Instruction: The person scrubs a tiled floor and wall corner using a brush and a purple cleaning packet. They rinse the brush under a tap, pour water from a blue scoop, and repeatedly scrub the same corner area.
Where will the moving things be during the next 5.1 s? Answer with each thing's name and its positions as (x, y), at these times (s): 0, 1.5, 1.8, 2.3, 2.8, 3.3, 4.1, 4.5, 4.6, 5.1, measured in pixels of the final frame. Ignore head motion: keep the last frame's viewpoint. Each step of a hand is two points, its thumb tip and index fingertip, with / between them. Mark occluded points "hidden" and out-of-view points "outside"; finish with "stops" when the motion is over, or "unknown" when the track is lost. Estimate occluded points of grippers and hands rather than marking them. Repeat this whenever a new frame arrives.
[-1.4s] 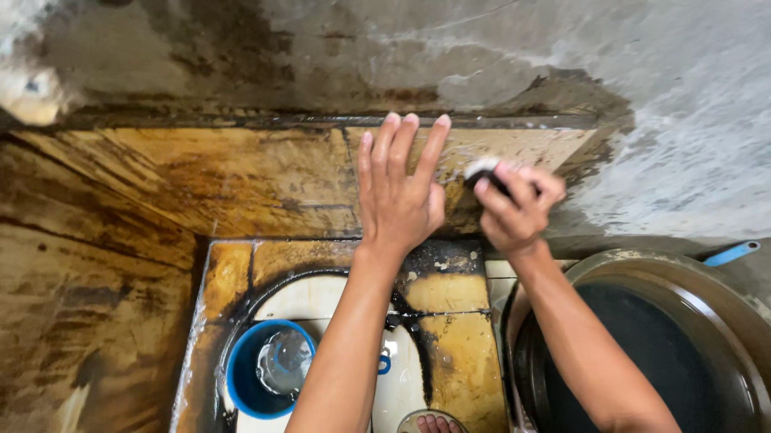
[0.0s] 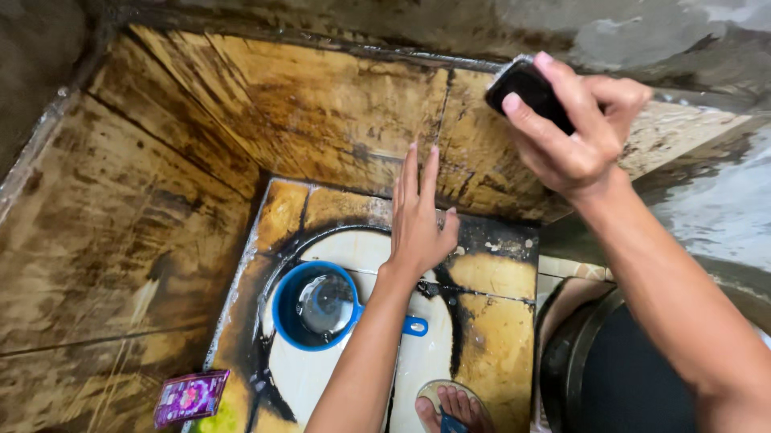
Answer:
black scrub brush with white and yellow bristles: (528, 96) (342, 69) (372, 133) (289, 79) (274, 65) (223, 18) (249, 90) (199, 9) (182, 50) (180, 70)
left hand: (450, 215)/(431, 149) (357, 229)/(306, 178) (331, 240)/(278, 195) (326, 244)/(274, 200) (319, 245)/(267, 207) (310, 252)/(259, 217) (294, 258)/(242, 228) (295, 256)/(244, 228) (293, 255)/(242, 225) (282, 246)/(227, 214)
right hand: (520, 129)/(513, 126) (349, 88)/(322, 83) (383, 139)/(364, 143) (298, 89)/(279, 88) (289, 80)/(274, 79) (227, 20)/(218, 28) (253, 82)/(243, 98) (194, 22)/(184, 23) (211, 56)/(200, 62) (207, 84)/(182, 86)

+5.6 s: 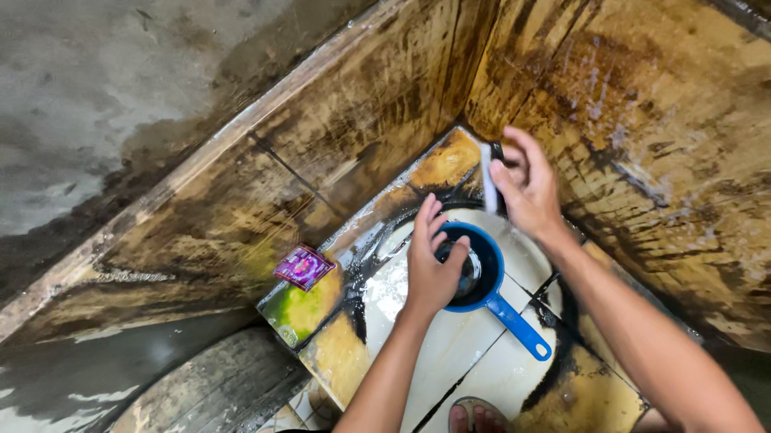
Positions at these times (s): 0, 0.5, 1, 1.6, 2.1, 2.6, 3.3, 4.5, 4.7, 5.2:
black scrub brush with white and yellow bristles: (494, 178) (416, 239) (308, 288) (285, 310) (296, 296) (387, 275) (422, 278) (448, 280) stops
purple cleaner packet: (304, 267) (304, 267) (304, 267) (310, 278) (369, 275) (439, 290) (468, 287) (476, 285) (476, 287) (507, 242)
left hand: (466, 240)/(432, 195) (424, 258)/(394, 230) (323, 296)/(296, 287) (298, 317)/(270, 313) (314, 305)/(281, 303) (405, 289)/(374, 278) (440, 290)/(410, 275) (467, 294)/(437, 274) stops
right hand: (490, 170)/(503, 134) (440, 232)/(435, 197) (339, 270)/(343, 243) (325, 272)/(326, 268) (394, 255)/(376, 248) (450, 326)/(441, 250) (489, 286)/(479, 281) (484, 262)/(482, 256) (484, 261)/(481, 258) (512, 224)/(518, 232)

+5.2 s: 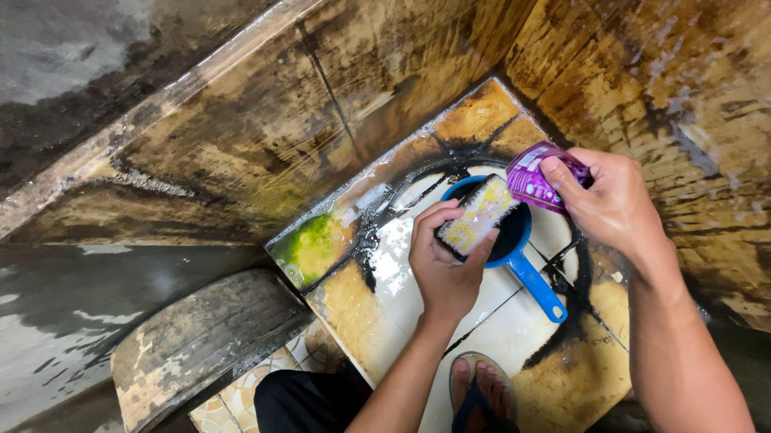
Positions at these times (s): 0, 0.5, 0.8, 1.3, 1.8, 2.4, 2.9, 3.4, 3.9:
black scrub brush with white and yellow bristles: (477, 215) (444, 211) (391, 215) (391, 218) (365, 235) (313, 257) (318, 260) (376, 220) outside
purple cleaner packet: (545, 177) (549, 201) (438, 299) (423, 294) (401, 259) (353, 201) stops
left hand: (491, 233)/(460, 209) (457, 228)/(423, 212) (410, 227)/(375, 219) (407, 232)/(374, 224) (383, 246)/(350, 241) (330, 263)/(299, 264) (336, 264)/(306, 265) (389, 228)/(360, 219) (459, 152)/(432, 117)
right hand: (547, 165)/(550, 176) (542, 210)/(530, 206) (439, 300)/(434, 290) (422, 297)/(424, 285) (402, 254)/(398, 253) (355, 190)/(355, 188) (357, 185)/(355, 178) (402, 223)/(379, 209) (542, 11)/outside

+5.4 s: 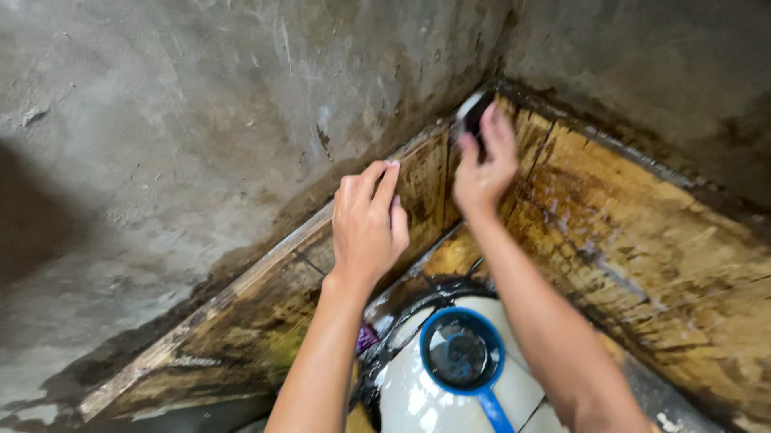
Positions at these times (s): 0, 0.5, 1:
black scrub brush with white and yellow bristles: (476, 114) (472, 113) (458, 136)
right hand: (464, 133)/(487, 104) (456, 132)/(480, 105) (453, 143)/(473, 122)

